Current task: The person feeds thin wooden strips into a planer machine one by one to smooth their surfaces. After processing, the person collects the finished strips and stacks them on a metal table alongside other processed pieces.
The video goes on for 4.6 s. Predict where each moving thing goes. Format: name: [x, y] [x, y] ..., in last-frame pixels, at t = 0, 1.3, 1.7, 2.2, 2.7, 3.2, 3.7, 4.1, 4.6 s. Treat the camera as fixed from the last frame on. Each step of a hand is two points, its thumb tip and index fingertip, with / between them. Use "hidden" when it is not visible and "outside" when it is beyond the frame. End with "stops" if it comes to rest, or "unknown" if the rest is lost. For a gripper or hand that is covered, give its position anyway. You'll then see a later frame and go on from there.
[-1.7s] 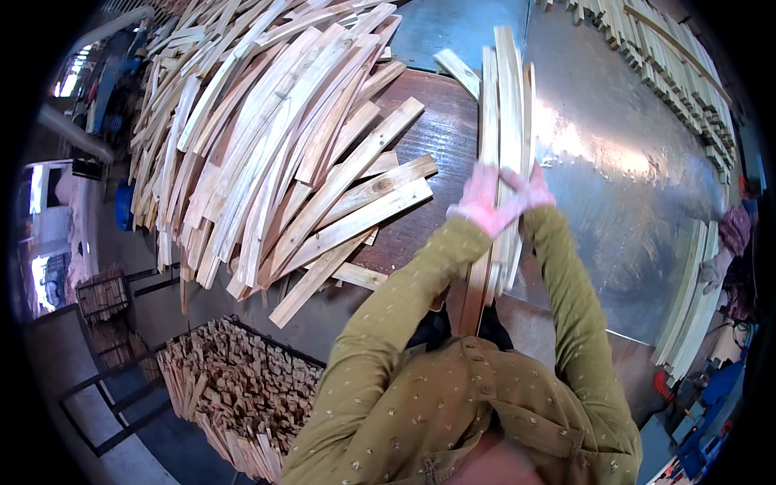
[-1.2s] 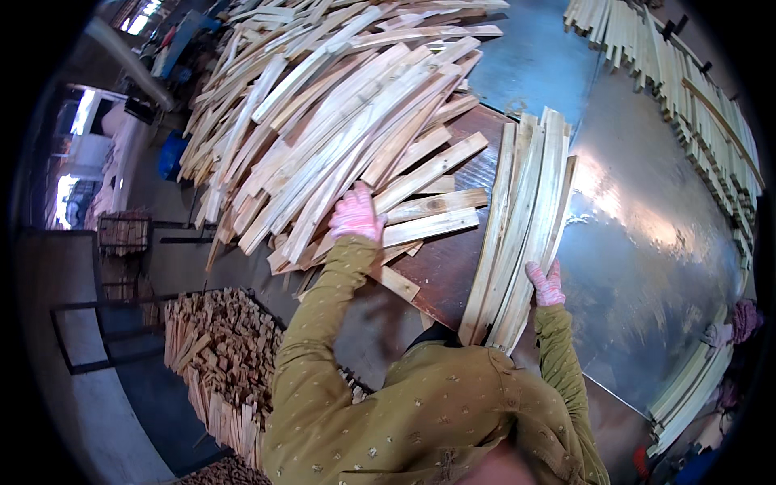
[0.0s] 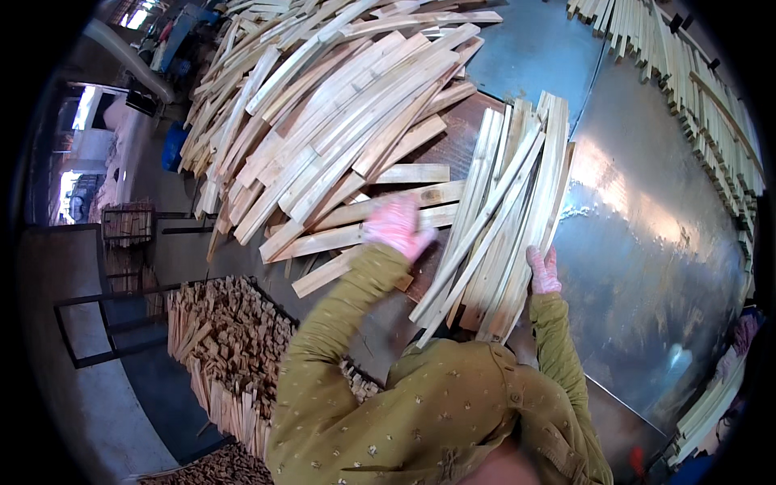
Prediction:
bundle of wooden strips: [509, 218] [524, 226] [513, 218] [526, 210] [524, 228] [501, 197] [273, 430] outside outside
short tan wooden slat: hidden [453, 264] [441, 281] [497, 247] hidden hidden hidden hidden hidden
left hand: [429, 239]/[411, 203] [506, 276]/[484, 241] [456, 268]/[447, 250] [509, 193]/[509, 192] [512, 252]/[504, 215] [503, 321]/[461, 255] [314, 468]/[295, 443] outside outside
right hand: [530, 249]/[545, 240] [534, 268]/[558, 242] [530, 276]/[545, 248] [550, 246]/[548, 226] [543, 280]/[541, 256] [561, 289]/[563, 254] [355, 428]/[336, 424] outside outside

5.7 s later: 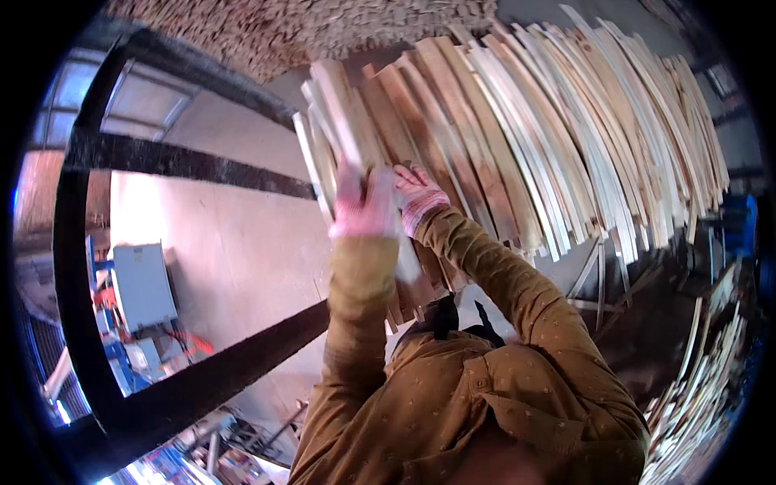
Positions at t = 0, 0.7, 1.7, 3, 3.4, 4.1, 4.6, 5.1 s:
pinkish wooden strip: hidden hidden hidden outside outside outside outside [547, 484]
left hand: [376, 169]/[374, 163] [504, 166]/[502, 136] [621, 459]/[639, 450] [620, 479]/[629, 476] outside/[619, 477] [585, 484]/[591, 479] outside/[585, 484] [547, 459]/[556, 453]
right hand: [383, 203]/[383, 177] [554, 383]/[568, 381] [579, 463]/[566, 453] outside/[563, 484] [507, 479]/[500, 478] outside [432, 484]/outside [381, 472]/[368, 468]

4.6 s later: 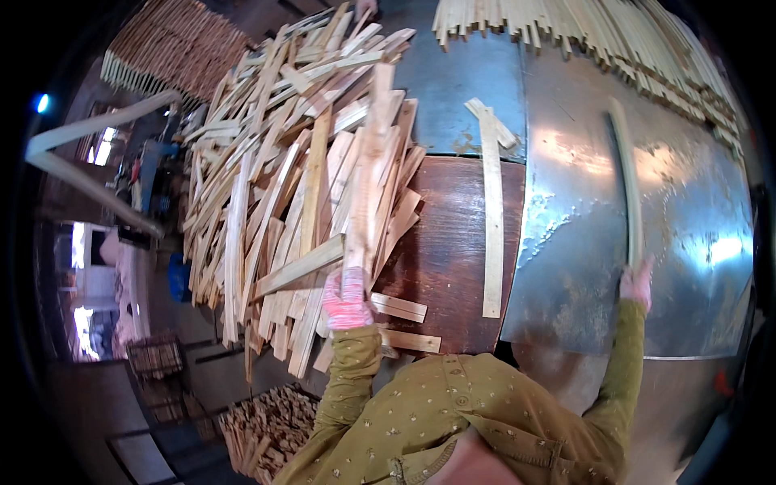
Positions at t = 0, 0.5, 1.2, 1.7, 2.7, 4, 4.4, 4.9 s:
pale flat wooden strip: [492, 209] [492, 209] [492, 209] [492, 209] [580, 212] [566, 217] stops
pair of yellowish wooden strips: [630, 188] [682, 264] [686, 263] [687, 258] [672, 279] stops
pinkish wooden strip: [369, 170] [442, 208] [444, 236] [444, 236] [444, 236] hidden hidden hidden
light wooden slat: [301, 267] [301, 267] [301, 267] [305, 234] [425, 238] hidden hidden hidden
tan wooden strip: [315, 179] [315, 179] [315, 179] [315, 179] [315, 179] [409, 249] [427, 244] [432, 240]
bunch of pinkish wooden strips: [346, 224] [346, 224] [346, 224] [346, 224] [346, 224] [346, 224] [379, 243] [402, 252]
left hand: [352, 266]/[350, 269] [435, 298]/[419, 295] [364, 320]/[347, 308] [293, 263]/[276, 243] [423, 276]/[388, 252] [305, 265]/[291, 251] [349, 285]/[319, 265] [325, 250]/[302, 250]
right hand: [629, 271]/[653, 256] [667, 325]/[676, 330] [663, 322]/[680, 315] [658, 295]/[678, 290] [564, 279]/[584, 266] [430, 273]/[428, 270] [433, 260]/[433, 263] [464, 250]/[453, 255]

